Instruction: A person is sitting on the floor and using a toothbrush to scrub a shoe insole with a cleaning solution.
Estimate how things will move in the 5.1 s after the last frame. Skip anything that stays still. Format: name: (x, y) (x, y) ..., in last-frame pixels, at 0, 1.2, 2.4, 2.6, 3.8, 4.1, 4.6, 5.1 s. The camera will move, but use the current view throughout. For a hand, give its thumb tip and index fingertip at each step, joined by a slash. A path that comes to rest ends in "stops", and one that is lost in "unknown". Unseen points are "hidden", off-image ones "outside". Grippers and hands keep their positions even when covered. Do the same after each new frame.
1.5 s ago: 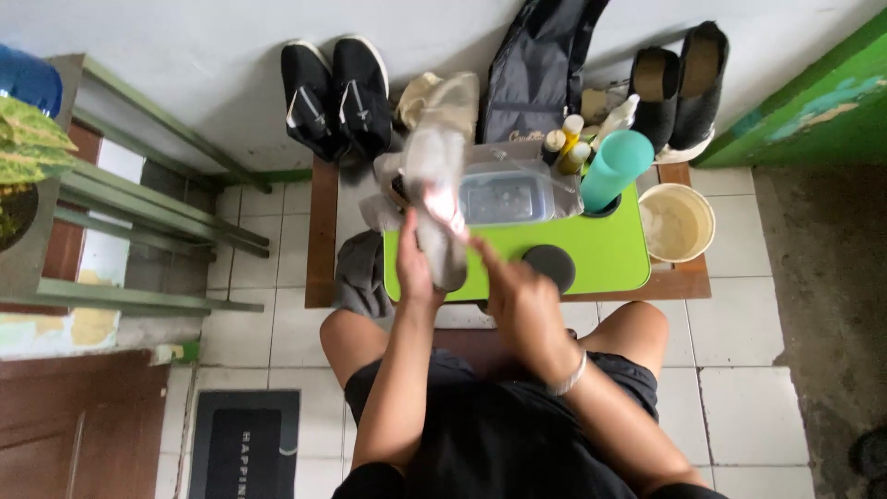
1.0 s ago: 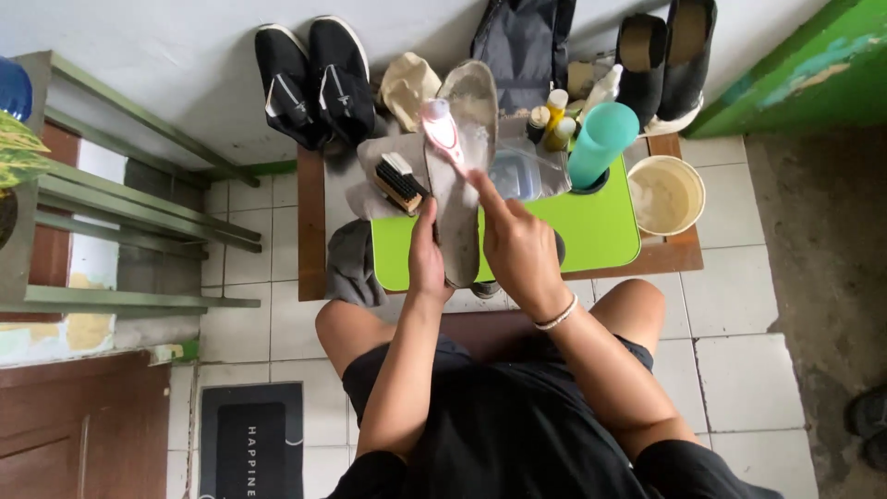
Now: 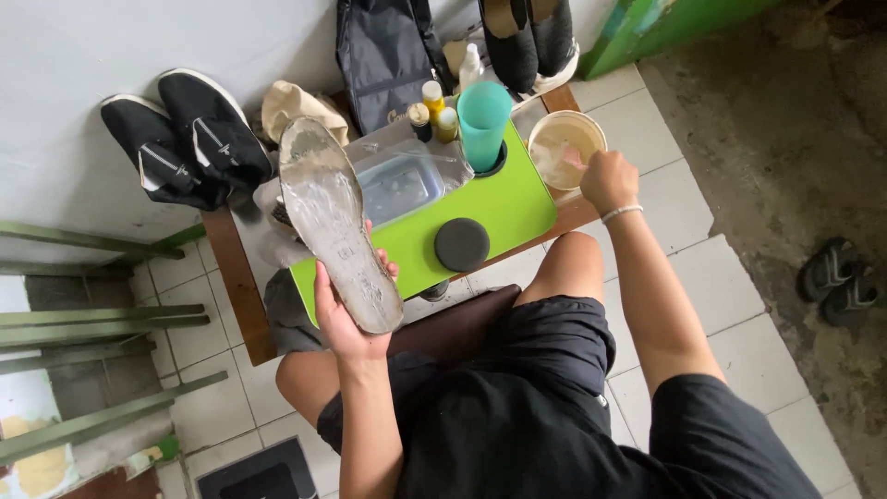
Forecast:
grey shoe insole: (333, 226) (359, 223) (360, 224) (362, 223) (378, 226) (371, 227) (374, 233) (386, 244)
pink toothbrush: (579, 164) (590, 165) (592, 169) (601, 166) (595, 176) (598, 173) (614, 147) (429, 194)
left hand: (315, 259)/(342, 223) (338, 255)/(359, 221) (340, 255)/(363, 222) (340, 254)/(363, 221) (353, 254)/(381, 223) (349, 256)/(375, 223) (350, 260)/(375, 228) (353, 263)/(381, 240)
right hand: (589, 169)/(597, 171) (598, 170)/(598, 171) (605, 175)/(604, 181) (608, 178)/(608, 178) (598, 190)/(601, 183) (600, 189)/(602, 176) (620, 173)/(620, 155) (462, 216)/(441, 207)

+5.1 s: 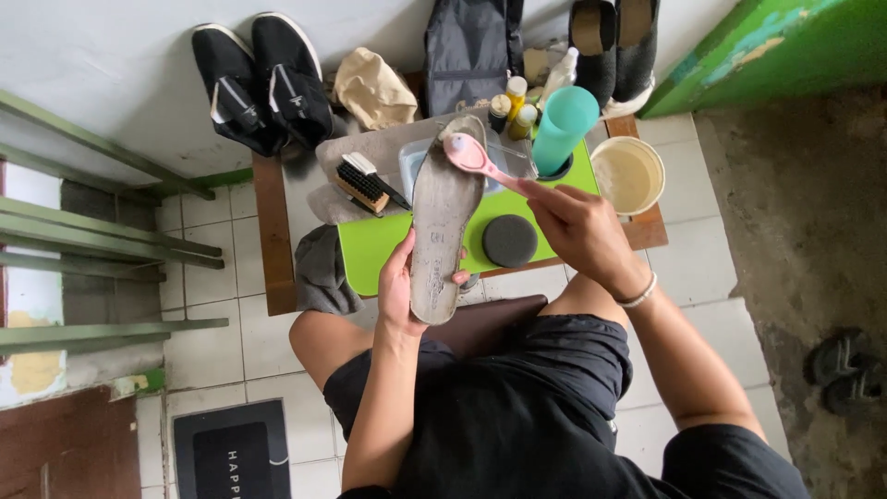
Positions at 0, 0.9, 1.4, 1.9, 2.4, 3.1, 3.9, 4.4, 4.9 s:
grey shoe insole: (443, 219) (425, 246) (418, 252) (409, 244) (418, 227) (408, 234) (410, 225) (407, 229) (420, 225)
pink toothbrush: (504, 179) (473, 215) (461, 224) (442, 246) (452, 200) (447, 199) (442, 180) (445, 213) (444, 183)
left hand: (409, 228)/(439, 214) (379, 220)/(438, 226) (376, 222)/(441, 236) (373, 221)/(422, 217) (371, 212)/(430, 214) (355, 211)/(423, 212) (362, 208)/(425, 213) (363, 208)/(424, 216) (376, 208)/(427, 209)
right hand: (530, 209)/(513, 194) (505, 234)/(487, 217) (489, 239)/(471, 221) (474, 272)/(453, 249) (474, 237)/(456, 206) (470, 234)/(453, 204) (468, 222)/(448, 191) (469, 247)/(448, 216) (466, 230)/(444, 197)

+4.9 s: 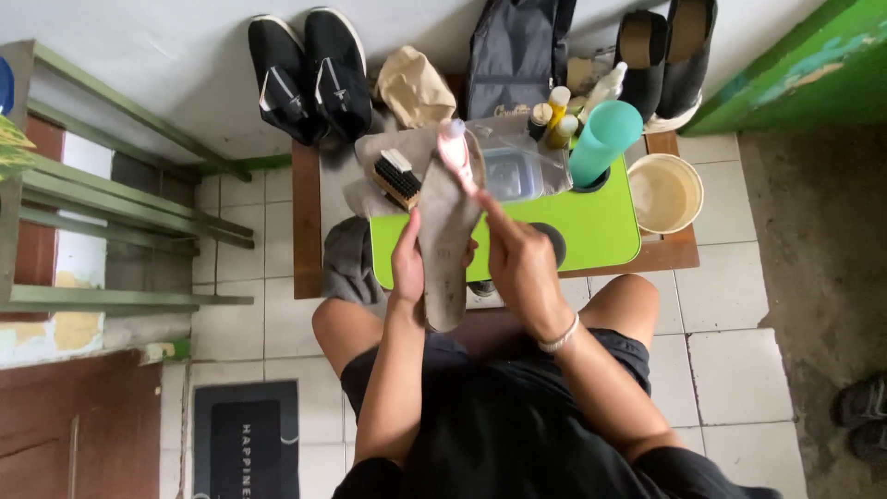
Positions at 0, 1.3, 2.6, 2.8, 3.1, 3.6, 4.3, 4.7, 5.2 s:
grey shoe insole: (446, 229) (439, 218) (434, 216) (430, 218) (420, 210) (428, 217) (399, 196) (402, 186) (401, 176)
pink toothbrush: (474, 190) (459, 196) (453, 171) (476, 162) (460, 239) (464, 177) (440, 259) (582, 229) (685, 210)
left hand: (405, 209)/(454, 214) (410, 208)/(436, 191) (408, 207)/(433, 190) (390, 211)/(436, 208) (379, 205)/(408, 187) (384, 203)/(442, 202) (360, 184)/(404, 180) (351, 179)/(406, 167) (358, 189)/(404, 156)
right hand: (492, 236)/(473, 203) (483, 245)/(463, 203) (480, 213)/(460, 172) (494, 206)/(478, 164) (487, 276)/(468, 239) (487, 218)/(468, 176) (491, 303)/(469, 273) (596, 250)/(588, 232) (700, 227)/(690, 220)

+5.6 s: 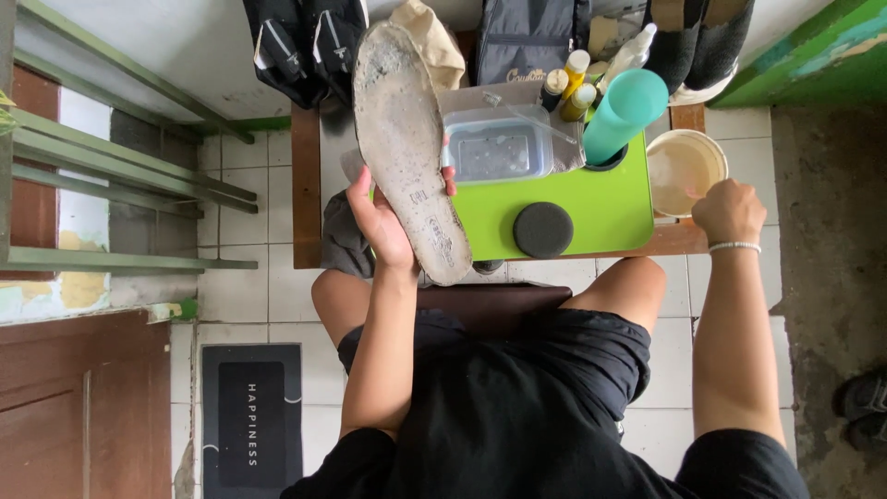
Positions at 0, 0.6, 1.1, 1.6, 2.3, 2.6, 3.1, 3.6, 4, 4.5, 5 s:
grey shoe insole: (406, 155) (423, 162) (438, 166) (438, 173) (446, 178) (442, 179) (442, 178) (445, 181) (444, 180) (466, 191) (461, 196)
pink toothbrush: (697, 195) (714, 206) (700, 214) (693, 222) (687, 219) (688, 215) (703, 215) (691, 220) (705, 217) (589, 179) (508, 197)
left hand: (364, 171)/(410, 124) (377, 161)/(436, 158) (404, 173)/(446, 147) (405, 178)/(447, 152) (417, 186)/(454, 158) (414, 188)/(450, 160) (413, 186)/(450, 160) (415, 186)/(454, 161) (414, 183)/(455, 162) (433, 184)/(470, 182) (428, 180)/(462, 185)
right hand: (707, 199)/(718, 208) (708, 230)/(714, 214) (696, 233)/(705, 218) (687, 238)/(694, 226) (679, 235)/(686, 221) (675, 237)/(687, 223) (686, 238)/(702, 222) (682, 235)/(691, 220) (692, 235)/(704, 218) (615, 219)/(604, 195) (542, 206)/(527, 192)

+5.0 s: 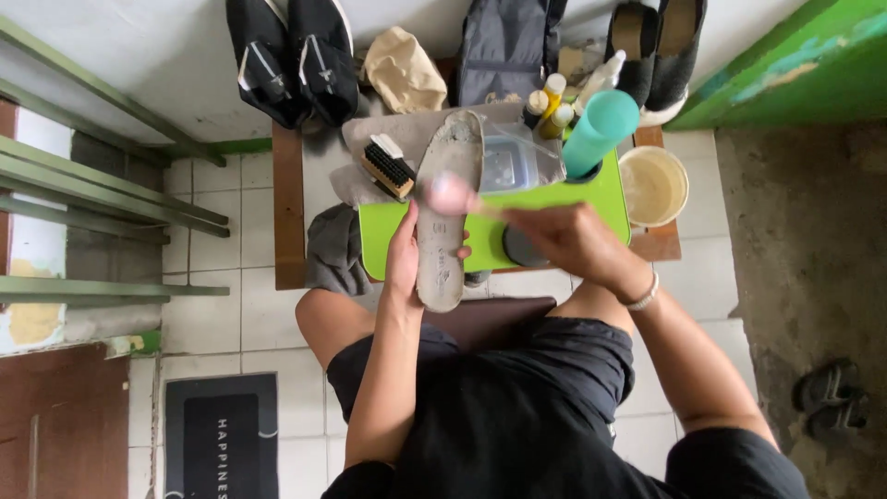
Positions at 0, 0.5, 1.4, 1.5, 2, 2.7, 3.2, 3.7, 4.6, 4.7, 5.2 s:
grey shoe insole: (446, 212) (440, 211) (427, 191) (438, 195) (417, 184) (386, 169) (369, 157) (350, 150) (353, 134) stops
pink toothbrush: (492, 211) (506, 197) (454, 227) (466, 200) (442, 173) (431, 239) (428, 268) (426, 262) (442, 229) (447, 229) (448, 233)
left hand: (414, 198)/(446, 202) (410, 195)/(443, 199) (404, 183)/(429, 188) (406, 182)/(432, 190) (381, 182)/(415, 184) (349, 173)/(400, 177) (334, 164)/(380, 164) (320, 165)/(367, 163) (330, 159)/(371, 142) (338, 158)/(372, 141) (334, 166)/(370, 147)
right hand: (524, 219)/(509, 206) (530, 217)/(515, 202) (483, 239)/(465, 228) (485, 220)/(470, 206) (465, 201)/(451, 180) (453, 263)/(437, 240) (455, 292)/(434, 263) (454, 288)/(430, 258) (468, 259)/(448, 226) (470, 259)/(452, 224) (474, 268)/(458, 235)

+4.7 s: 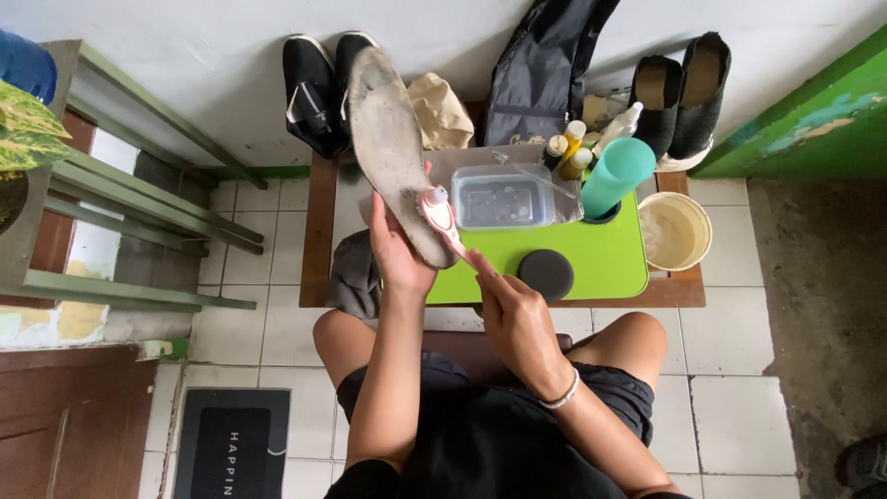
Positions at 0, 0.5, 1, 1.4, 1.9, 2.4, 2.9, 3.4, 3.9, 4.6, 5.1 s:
grey shoe insole: (394, 158) (388, 158) (398, 159) (417, 171) (399, 188) (399, 194) (411, 196) (419, 197) (422, 201) (434, 209) (430, 218)
pink toothbrush: (462, 251) (463, 255) (457, 246) (463, 245) (681, 171) (735, 229) (696, 251) (723, 256) (736, 248) (674, 142) (614, 125)
left hand: (368, 180)/(400, 166) (363, 186)/(397, 173) (370, 185)/(403, 169) (384, 190)/(430, 178) (377, 211)/(415, 186) (378, 216)/(408, 192) (388, 214)/(418, 196) (394, 216)/(423, 197) (396, 220)/(426, 200) (409, 227)/(441, 206) (403, 234)/(439, 211)
right hand: (482, 281)/(466, 246) (485, 290)/(472, 258) (477, 283)/(462, 248) (482, 277)/(466, 245) (716, 198)/(710, 182) (755, 250)/(752, 250) (700, 246)/(699, 248) (731, 268)/(728, 265) (747, 263)/(749, 254) (712, 133)/(720, 146) (626, 176)/(644, 160)

